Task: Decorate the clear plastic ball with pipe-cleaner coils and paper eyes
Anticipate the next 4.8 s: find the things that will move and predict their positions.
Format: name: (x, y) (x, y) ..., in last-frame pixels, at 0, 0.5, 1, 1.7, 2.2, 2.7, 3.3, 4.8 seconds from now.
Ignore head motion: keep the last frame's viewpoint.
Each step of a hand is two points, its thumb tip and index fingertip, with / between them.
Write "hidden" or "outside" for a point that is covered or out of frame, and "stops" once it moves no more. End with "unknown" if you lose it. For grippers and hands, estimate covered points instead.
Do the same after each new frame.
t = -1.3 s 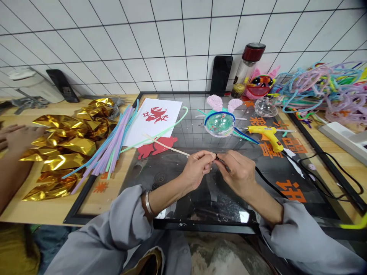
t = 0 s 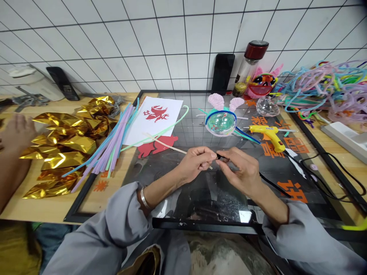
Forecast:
right hand: (220, 162)/(216, 156) (221, 159)/(218, 161) (222, 161)/(217, 161) (219, 158)/(220, 159) (220, 160)/(219, 159) (218, 165)/(215, 164) (221, 159)/(217, 157) (222, 163)/(217, 162)

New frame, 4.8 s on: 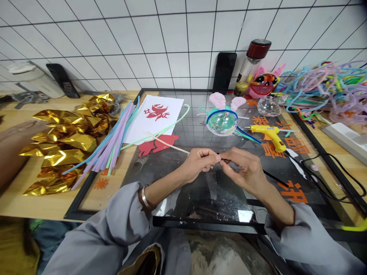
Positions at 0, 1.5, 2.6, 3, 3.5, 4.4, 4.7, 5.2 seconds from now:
black pipe cleaner: (264, 172) (266, 168) (266, 176) (226, 160) (227, 156) (225, 159) (226, 162) (233, 159)
left hand: (224, 158)/(216, 164) (225, 159)/(218, 163) (224, 153)/(218, 159) (224, 153)/(218, 160) (223, 154)/(222, 159) (221, 150)/(216, 155) (222, 153)/(218, 158) (224, 154)/(220, 162)
right hand: (223, 163)/(218, 161) (224, 161)/(219, 161) (222, 157)/(223, 163) (223, 157)/(226, 164) (225, 158)/(225, 160) (219, 159)/(219, 155) (221, 158)/(220, 159) (225, 158)/(224, 155)

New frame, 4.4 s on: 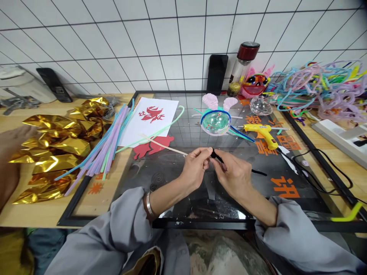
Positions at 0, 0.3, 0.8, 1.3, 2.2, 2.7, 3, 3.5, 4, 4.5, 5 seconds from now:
black pipe cleaner: (219, 158) (221, 161) (227, 158) (227, 160) (219, 148) (225, 146) (228, 144) (230, 145) (228, 147) (225, 145) (219, 145)
left hand: (215, 149)/(211, 154) (216, 152)/(213, 157) (217, 153)/(215, 161) (222, 160)/(215, 164) (217, 140)/(212, 146) (217, 142)/(212, 149) (217, 143)/(215, 146) (213, 137)/(209, 149) (210, 141)/(210, 143) (216, 146)/(212, 148) (218, 149)/(212, 151)
right hand: (213, 158)/(214, 154) (215, 157)/(215, 158) (219, 157)/(219, 154) (220, 162)/(216, 161) (217, 145)/(216, 146) (217, 146)/(215, 143) (220, 145)/(218, 140) (221, 146)/(220, 141) (219, 148)/(218, 144) (220, 149)/(216, 142) (226, 146)/(218, 148)

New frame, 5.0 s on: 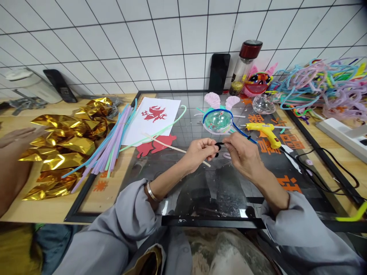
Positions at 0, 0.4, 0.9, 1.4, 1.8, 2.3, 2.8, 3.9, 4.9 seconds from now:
black pipe cleaner: (221, 144) (221, 144) (221, 143) (224, 149) (224, 149) (228, 147) (228, 148) (225, 150) (222, 151)
right hand: (229, 145)/(221, 147) (229, 146)/(223, 149) (226, 144)/(222, 146) (222, 150)/(219, 148) stops

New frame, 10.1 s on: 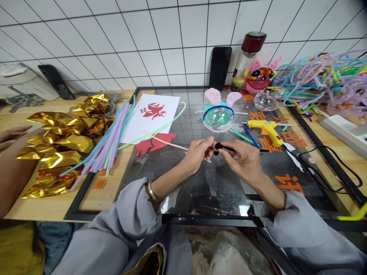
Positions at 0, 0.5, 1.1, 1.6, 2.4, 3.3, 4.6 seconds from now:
black pipe cleaner: (228, 148) (230, 147) (226, 148) (220, 145) (232, 146) (246, 138) (227, 127)
clear plastic ball with pink ears and blue rim: (218, 118) (218, 118) (218, 118) (218, 118) (218, 118) (218, 118) (210, 121)
left hand: (216, 137)/(217, 148) (222, 143)/(220, 149) (218, 140)/(214, 148) (217, 140)/(212, 148) (216, 143)/(214, 148) (204, 130)/(202, 135) (203, 132)/(203, 136)
right hand: (220, 151)/(219, 146) (222, 149)/(221, 146) (222, 149)/(219, 144) (227, 146)/(221, 146) (237, 140)/(234, 145) (265, 124)/(256, 127) (219, 136)/(216, 126)

